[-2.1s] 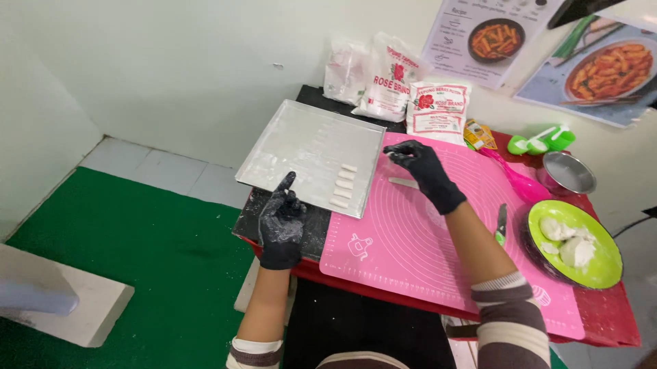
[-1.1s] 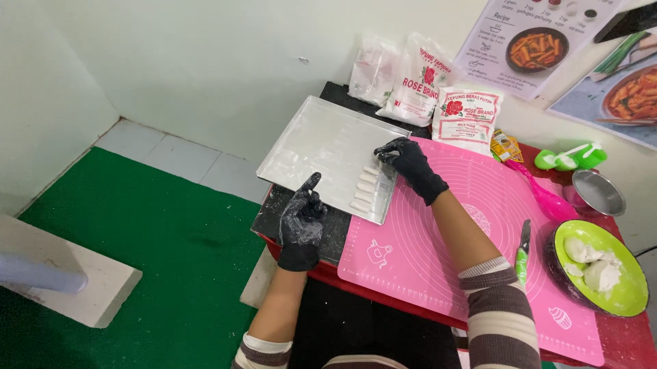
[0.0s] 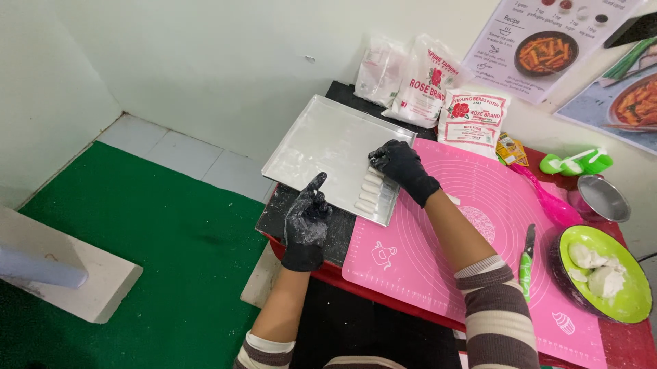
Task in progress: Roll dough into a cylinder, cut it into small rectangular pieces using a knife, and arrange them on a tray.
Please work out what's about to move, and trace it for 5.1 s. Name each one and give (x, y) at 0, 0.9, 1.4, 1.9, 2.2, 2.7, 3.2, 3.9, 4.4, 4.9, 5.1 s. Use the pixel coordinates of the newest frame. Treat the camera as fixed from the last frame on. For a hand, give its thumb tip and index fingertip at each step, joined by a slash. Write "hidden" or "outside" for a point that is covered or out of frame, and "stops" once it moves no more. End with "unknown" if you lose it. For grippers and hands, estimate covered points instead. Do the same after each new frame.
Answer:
left hand: (308, 193)/(320, 177) (306, 193)/(317, 181) (307, 193)/(313, 184) (307, 191)/(316, 182) (303, 192)/(318, 179) (317, 186)/(322, 175) (403, 223)/(404, 201) (511, 233)/(525, 203) (434, 185)/(442, 165) (423, 161)/(429, 148) (408, 150)/(412, 147)
right hand: (373, 161)/(373, 156) (384, 162)/(376, 154) (386, 159)/(378, 152) (385, 160)/(379, 147) (409, 148)/(405, 138) (482, 181)/(483, 177) (499, 257)/(505, 244) (556, 256)/(567, 251) (624, 276)/outside (629, 279)/(653, 259) (592, 249)/(594, 231)

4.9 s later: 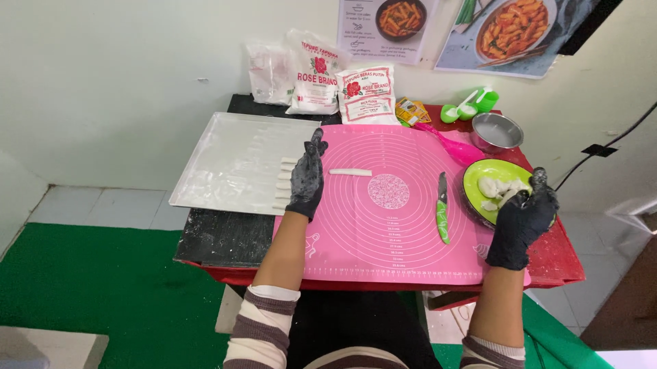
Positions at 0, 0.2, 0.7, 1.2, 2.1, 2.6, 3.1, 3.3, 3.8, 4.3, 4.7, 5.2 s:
white dough cylinder: (350, 172) (350, 172) hidden hidden (362, 207) (343, 184) (348, 213) (373, 223) (359, 210) (349, 200) (371, 226) (358, 221)
left hand: (310, 146)/(320, 133) (299, 140)/(309, 136) (278, 138)/(291, 135) (288, 142)/(289, 135) (309, 157)/(304, 143) (304, 154)/(297, 138) (308, 152)/(300, 139) (308, 153)/(299, 138) (307, 153)/(298, 139) stops
right hand: (522, 195)/(534, 172) (487, 180)/(484, 163) (328, 174)/(321, 150) (329, 148)/(332, 131) (371, 204)/(369, 179) (336, 187)/(323, 155) (345, 218)/(331, 198) (385, 220)/(370, 194) (346, 211)/(342, 185) (323, 175)/(325, 149) (373, 211)/(367, 182) (351, 210)/(348, 181)

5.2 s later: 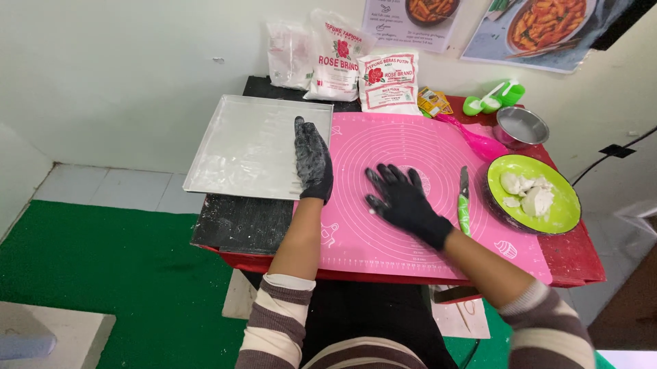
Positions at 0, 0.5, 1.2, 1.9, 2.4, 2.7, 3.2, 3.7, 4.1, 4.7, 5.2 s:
green-handled knife: (463, 200) (463, 200) (463, 200) (463, 200) (463, 200) (463, 200) (463, 200) (462, 199) (463, 197) (465, 194) (414, 203)
white dough cylinder: (374, 211) (362, 189) (388, 223) (373, 193) (383, 189) stops
left hand: (318, 140)/(309, 123) (315, 137)/(304, 122) (311, 136)/(301, 124) (350, 163)/(345, 141) (347, 163)/(341, 148) (352, 161)/(343, 150) (346, 143)/(344, 124) (349, 135)/(348, 122) (351, 140)/(355, 122) (354, 146)/(360, 123) (361, 158)/(367, 139)
right hand: (367, 200)/(365, 170) (340, 163)/(346, 134) (393, 220)/(392, 184) (369, 158)/(373, 130) (472, 205)/(488, 175) (474, 225)/(497, 203) (468, 223)/(472, 210) (460, 222)/(473, 210) (450, 218)/(464, 208) (455, 207)/(467, 207) (414, 228)/(426, 217)

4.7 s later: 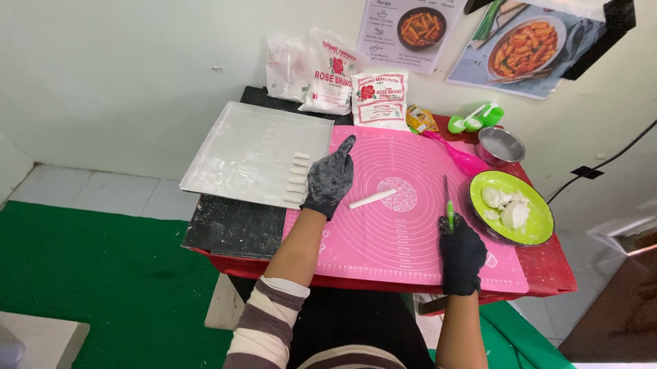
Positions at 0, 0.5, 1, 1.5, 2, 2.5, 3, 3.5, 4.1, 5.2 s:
green-handled knife: (450, 207) (402, 214) (399, 216) (398, 216) (398, 216) (397, 216) (396, 216) (401, 215) (414, 212) (383, 223)
left hand: (347, 157)/(353, 137) (353, 169)/(359, 152) (355, 173)/(362, 164) (358, 183)/(367, 179) (359, 182)/(366, 177) (360, 181)/(365, 175) (360, 180)/(364, 174) (360, 180)/(364, 175) (361, 182)/(366, 176) (358, 183)/(354, 184)
right hand: (440, 220)/(452, 220) (402, 238)/(413, 228) (397, 241)/(409, 231) (396, 242)/(408, 232) (397, 241)/(408, 232) (397, 239)/(405, 221) (396, 239)/(403, 221) (398, 235)/(406, 219) (408, 235)/(420, 216) (384, 249)/(388, 226)

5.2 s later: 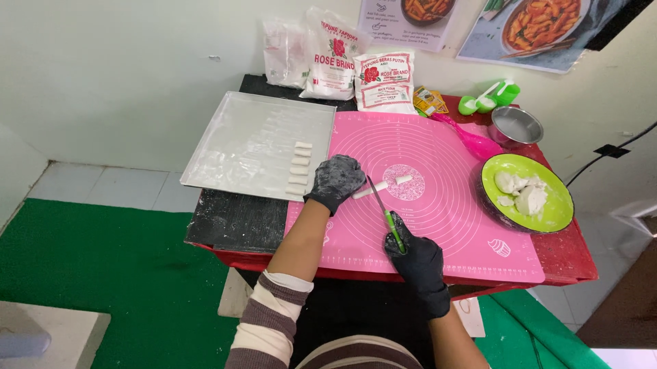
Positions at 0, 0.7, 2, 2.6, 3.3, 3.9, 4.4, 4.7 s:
green-handled knife: (386, 213) (386, 214) (385, 213) (385, 211) (386, 211) (371, 217) stops
left hand: (362, 172)/(358, 173) (362, 170)/(363, 172) (363, 172)/(363, 172) (363, 173)/(369, 172) (365, 168)/(365, 169) (356, 165)/(350, 160) (356, 166)/(348, 166) (355, 167)/(348, 166)
right hand: (388, 239)/(392, 216) (386, 239)/(392, 218) (388, 237)/(392, 216) (386, 236)/(392, 216) (387, 237)/(393, 216) (374, 242)/(380, 223) stops

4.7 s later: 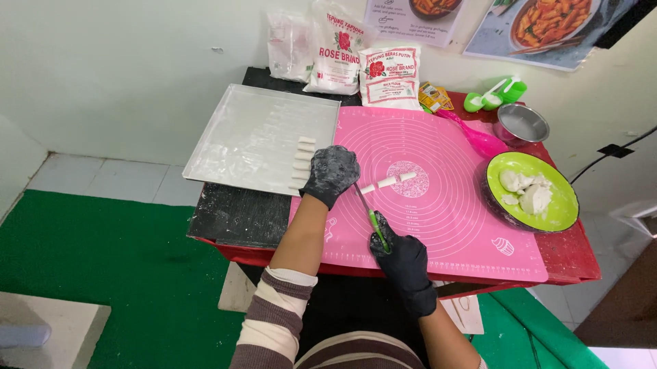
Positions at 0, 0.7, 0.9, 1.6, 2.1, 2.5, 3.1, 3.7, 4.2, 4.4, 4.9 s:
green-handled knife: (371, 213) (373, 213) (371, 212) (369, 213) (373, 214) (486, 202) (457, 205) (451, 191) stops
white dough cylinder: (368, 190) (368, 190) (368, 190) (368, 190) (368, 190) (368, 190) (368, 190) (368, 190) (351, 177) (349, 177) (352, 162)
left hand: (358, 163)/(351, 162) (353, 151)/(358, 145) (351, 152)/(358, 146) (350, 151)/(357, 146) (346, 145)/(355, 141) (345, 145)/(356, 134) (342, 137)/(343, 128) (235, 171)/(223, 155) (244, 164)/(232, 153) stops
right hand: (374, 239)/(378, 222) (376, 238)/(382, 217) (376, 239)/(380, 219) (375, 241)/(380, 219) (378, 241)/(387, 223) (467, 219)/(485, 211) (436, 217)/(459, 220) (361, 201)/(354, 162) (350, 180)/(349, 166) (348, 179)/(344, 170) (353, 167)/(351, 160)

